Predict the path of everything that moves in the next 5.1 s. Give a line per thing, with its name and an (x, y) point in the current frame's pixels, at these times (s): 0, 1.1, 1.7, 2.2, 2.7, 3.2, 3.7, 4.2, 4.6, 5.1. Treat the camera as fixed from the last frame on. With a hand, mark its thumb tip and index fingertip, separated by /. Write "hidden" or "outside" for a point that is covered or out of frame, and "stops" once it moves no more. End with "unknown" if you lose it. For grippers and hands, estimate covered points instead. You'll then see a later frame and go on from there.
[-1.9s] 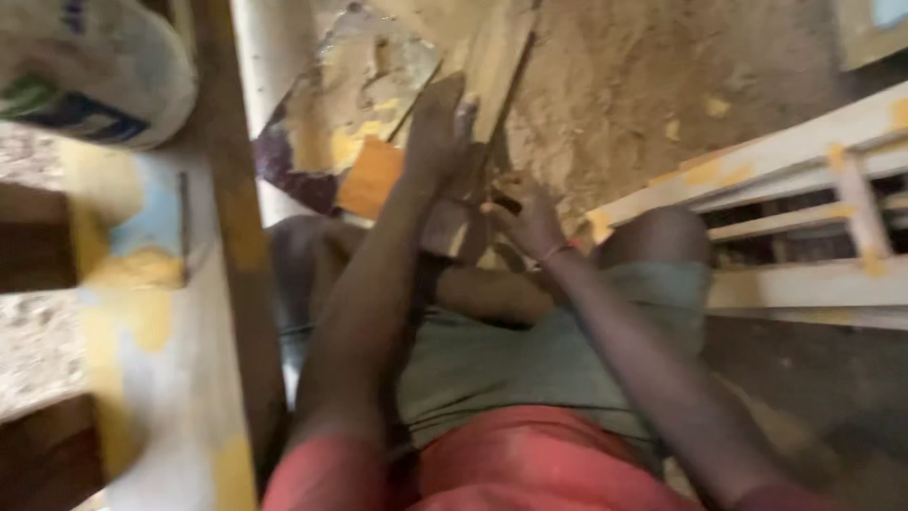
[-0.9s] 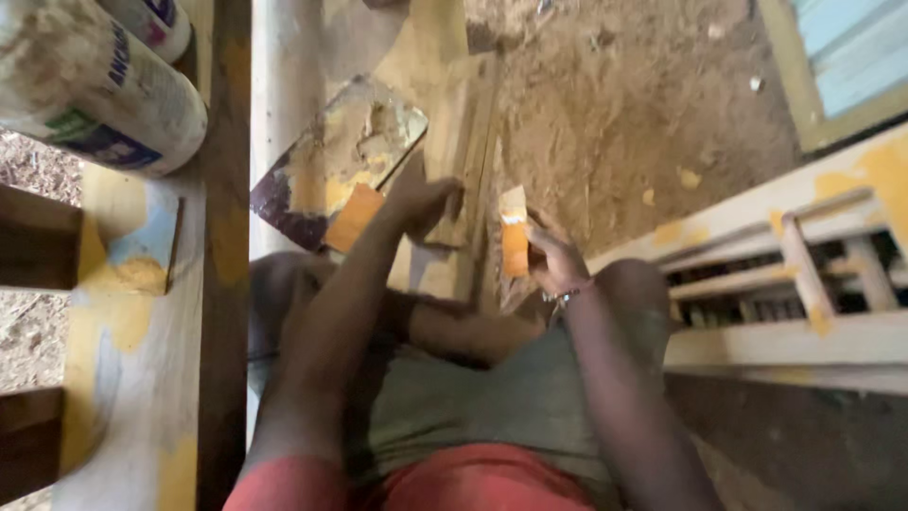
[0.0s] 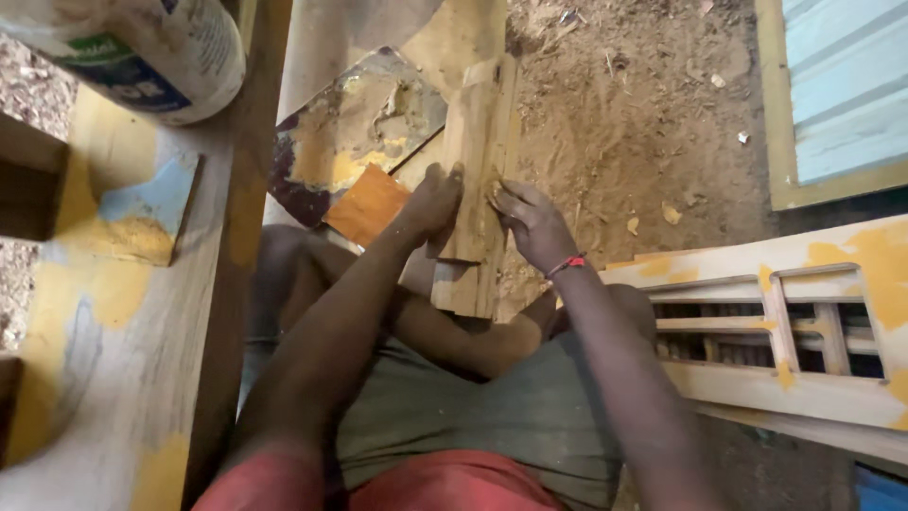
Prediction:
narrow orange putty scraper: (499, 196) (508, 229) (505, 215) (509, 282) (514, 279) (518, 269) (516, 253) (522, 257) (519, 259) (527, 251)
stepped wooden piece with yellow patches: (478, 177) (475, 175) (475, 172) (471, 176) (470, 168) (466, 168) (452, 150) (452, 151) (455, 153) (460, 147)
left hand: (460, 167)/(442, 176) (459, 160)/(441, 172) (458, 158)/(441, 170) (453, 153)/(436, 167) (451, 153)/(437, 169) (459, 176)/(429, 172) (444, 156)/(419, 161) (434, 151)/(418, 165) (429, 148)/(417, 140) (432, 146)/(425, 132)
right hand: (508, 216)/(494, 194) (505, 240)/(504, 215) (503, 227)/(498, 199) (510, 290)/(503, 263) (507, 290)/(504, 270) (528, 257)/(525, 241) (525, 247)/(521, 222) (542, 246)/(519, 237) (540, 253)/(518, 245) (547, 249)/(535, 232)

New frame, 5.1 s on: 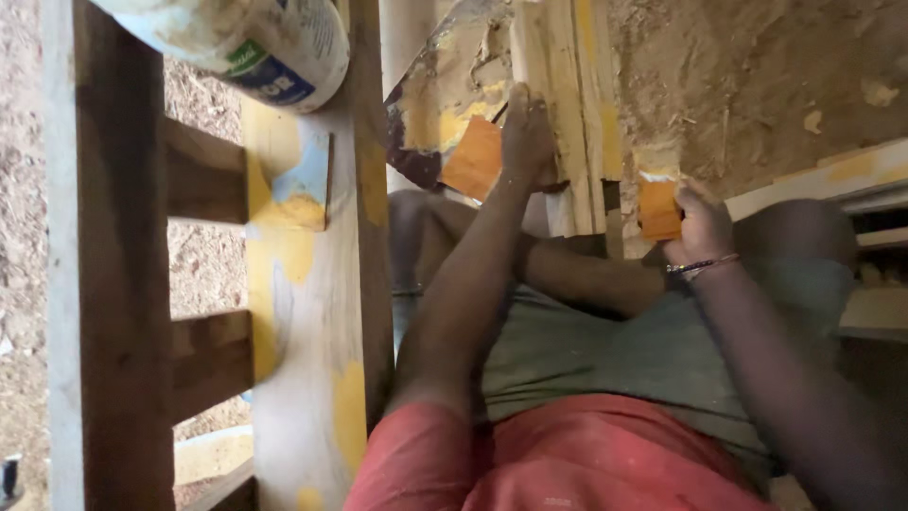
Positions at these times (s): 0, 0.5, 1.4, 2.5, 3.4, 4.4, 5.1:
wide orange square scraper: (475, 158) (475, 158) (478, 107) (533, 76) (535, 86) (538, 100) hidden
left hand: (538, 105)/(529, 93) (497, 111)/(490, 98) (459, 110)/(450, 107) (492, 67)/(499, 59) (500, 73)/(498, 70) (500, 85)/(500, 78) (521, 73)/(516, 71)
right hand: (680, 188)/(664, 172) (668, 194)/(652, 178) (674, 192)/(659, 176) (678, 186)/(660, 173) (667, 189)/(655, 174) stops

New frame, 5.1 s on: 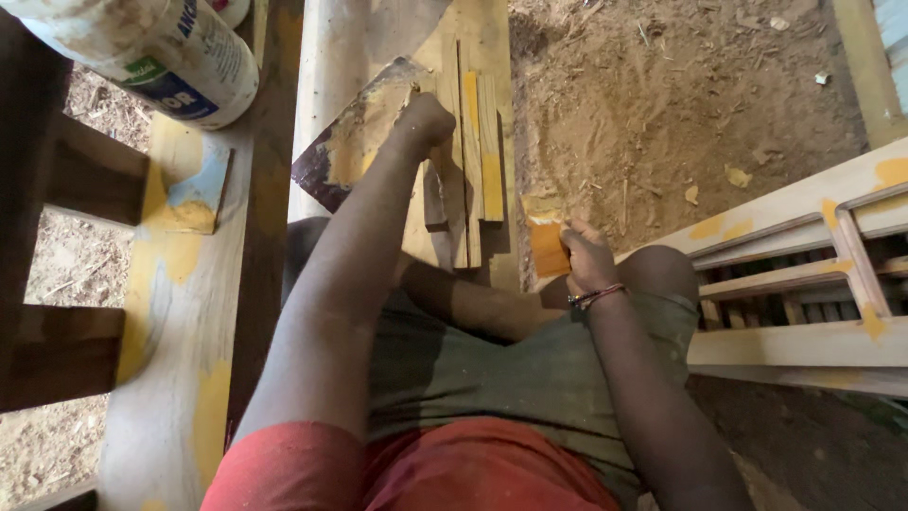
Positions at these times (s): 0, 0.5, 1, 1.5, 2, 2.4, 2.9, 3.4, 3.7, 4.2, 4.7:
narrow orange putty scraper: (545, 238) (546, 238) (545, 236) (547, 236) (548, 233) (576, 238) (561, 241) (554, 243) (570, 243) (561, 241) (522, 181)
wide orange square scraper: hidden hidden hidden hidden hidden hidden hidden hidden hidden (387, 139) (409, 148)
left hand: (441, 121)/(440, 120) (442, 122)/(440, 123) (437, 134)/(436, 133) (439, 137)/(437, 140) (442, 139)/(441, 138) (471, 144)/(466, 146) (462, 150)/(459, 156) (455, 172)/(452, 177) (441, 175)/(438, 175) (378, 145)/(384, 142) (393, 147)/(392, 125)
right hand: (562, 229)/(552, 223) (562, 228)/(550, 219) (563, 230)/(558, 215) (563, 229)/(553, 216) (565, 226)/(556, 218) (594, 231)/(585, 231) (576, 234)/(567, 228) (569, 230)/(560, 222) (583, 233)/(570, 222) (565, 242)/(553, 218) (519, 201)/(528, 174)

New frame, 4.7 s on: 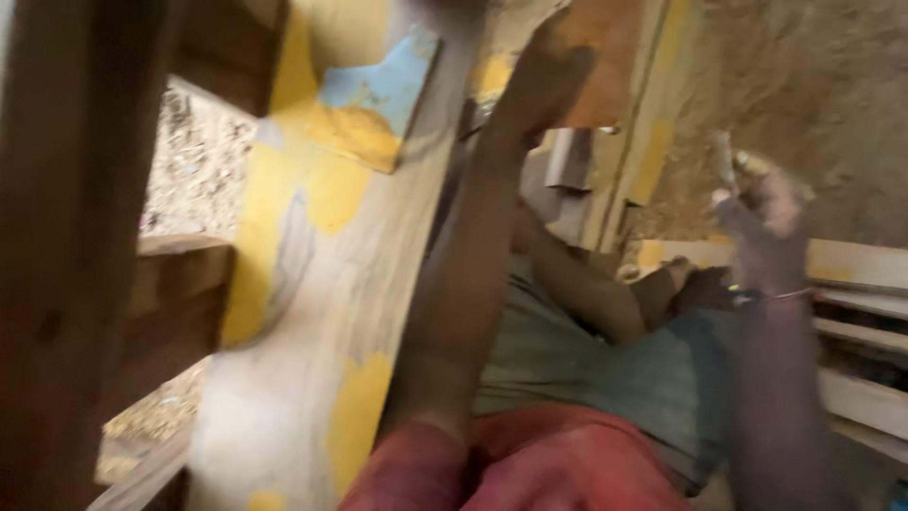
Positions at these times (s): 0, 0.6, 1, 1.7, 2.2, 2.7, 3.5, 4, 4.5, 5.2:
narrow orange putty scraper: (726, 168) (660, 181) (671, 190) (695, 175) (653, 187) (667, 171) (673, 156) (682, 142) (654, 146) (664, 117)
left hand: (587, 54)/(589, 19) (607, 62)/(610, 32) (582, 49)/(576, 20) (584, 46)/(575, 23) (586, 50)/(580, 30) (589, 49)/(581, 30) (590, 53)/(583, 25) (594, 53)/(585, 31) (586, 49)/(576, 46) (586, 51)/(578, 19)
right hand: (717, 192)/(731, 160) (655, 189)/(639, 164) (679, 208)/(674, 178) (702, 199)/(668, 189) (680, 206)/(642, 203) (692, 187)/(663, 183) (697, 174)/(661, 171) (713, 151)/(673, 153) (682, 158)/(642, 157) (683, 130)/(649, 133)

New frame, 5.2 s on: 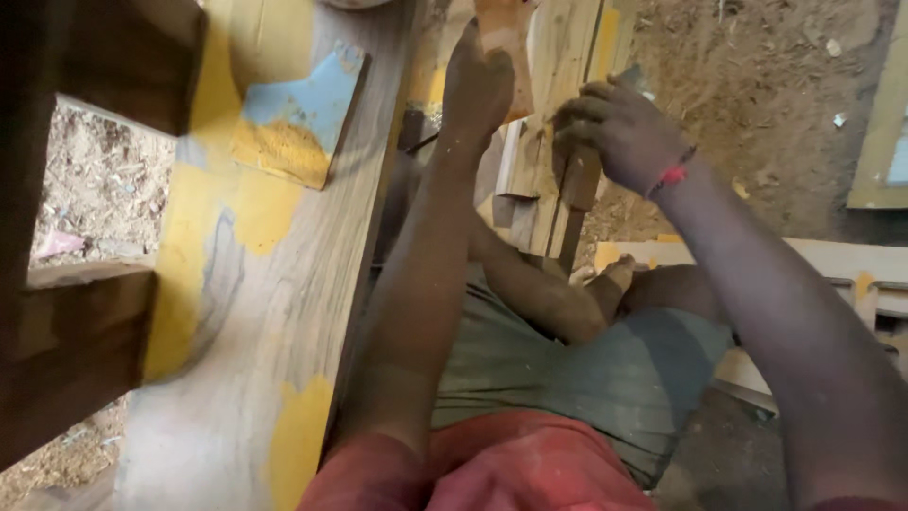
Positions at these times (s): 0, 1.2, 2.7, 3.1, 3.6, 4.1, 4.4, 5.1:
narrow orange putty scraper: (575, 118) (605, 211) (609, 229) (610, 227) (612, 232) stops
left hand: (497, 47)/(488, 13) (507, 61)/(508, 22) (554, 27)/(539, 28) (558, 32)/(546, 31) (552, 39)/(540, 36) (557, 43)/(544, 45) (551, 55)/(541, 62) (552, 69)/(538, 75)
right hand: (593, 131)/(562, 134) (618, 227)/(607, 201) (631, 218)/(614, 200) (631, 220)/(614, 201) (630, 220)/(613, 208) (631, 221)/(616, 210) stops

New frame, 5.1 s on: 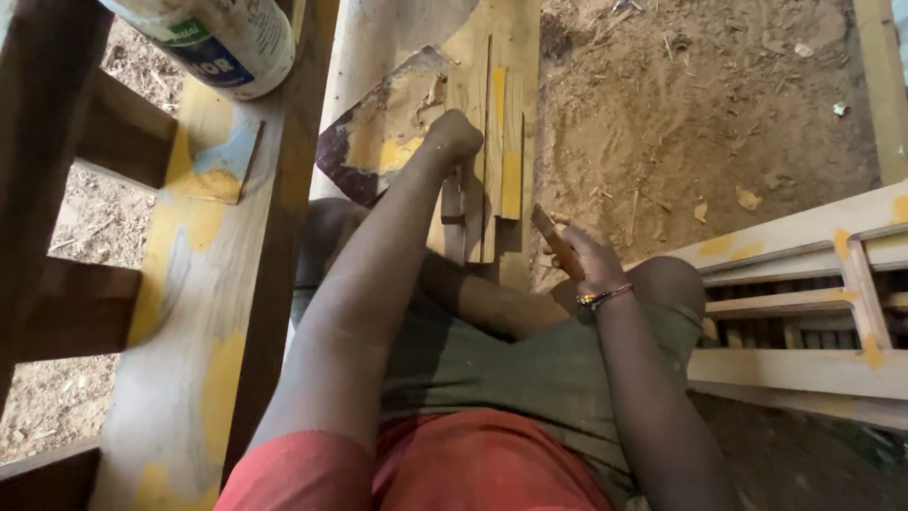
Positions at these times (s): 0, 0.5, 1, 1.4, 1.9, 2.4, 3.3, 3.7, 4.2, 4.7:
narrow orange putty scraper: (556, 243) (554, 241) (550, 241) (576, 251) (558, 241) (487, 220) (479, 205) (468, 210) (486, 217) (476, 213)
wide orange square scraper: hidden hidden hidden hidden (402, 122) (421, 114) (436, 123) (435, 122) (428, 121) (426, 121)
left hand: (469, 138)/(465, 145) (465, 151)/(460, 157) (482, 164)/(471, 169) (452, 202)/(449, 203) (399, 130)/(403, 119) (422, 132)/(422, 122) (434, 135)/(432, 124) (433, 135)/(430, 123) stops
right hand: (565, 227)/(552, 225) (562, 226)/(551, 222) (557, 228)/(548, 221) (585, 232)/(569, 228) (561, 238)/(557, 223) (508, 229)/(478, 226) (491, 207)/(477, 209) (484, 218)/(463, 219) (493, 223)/(469, 211) (489, 222)/(461, 210)

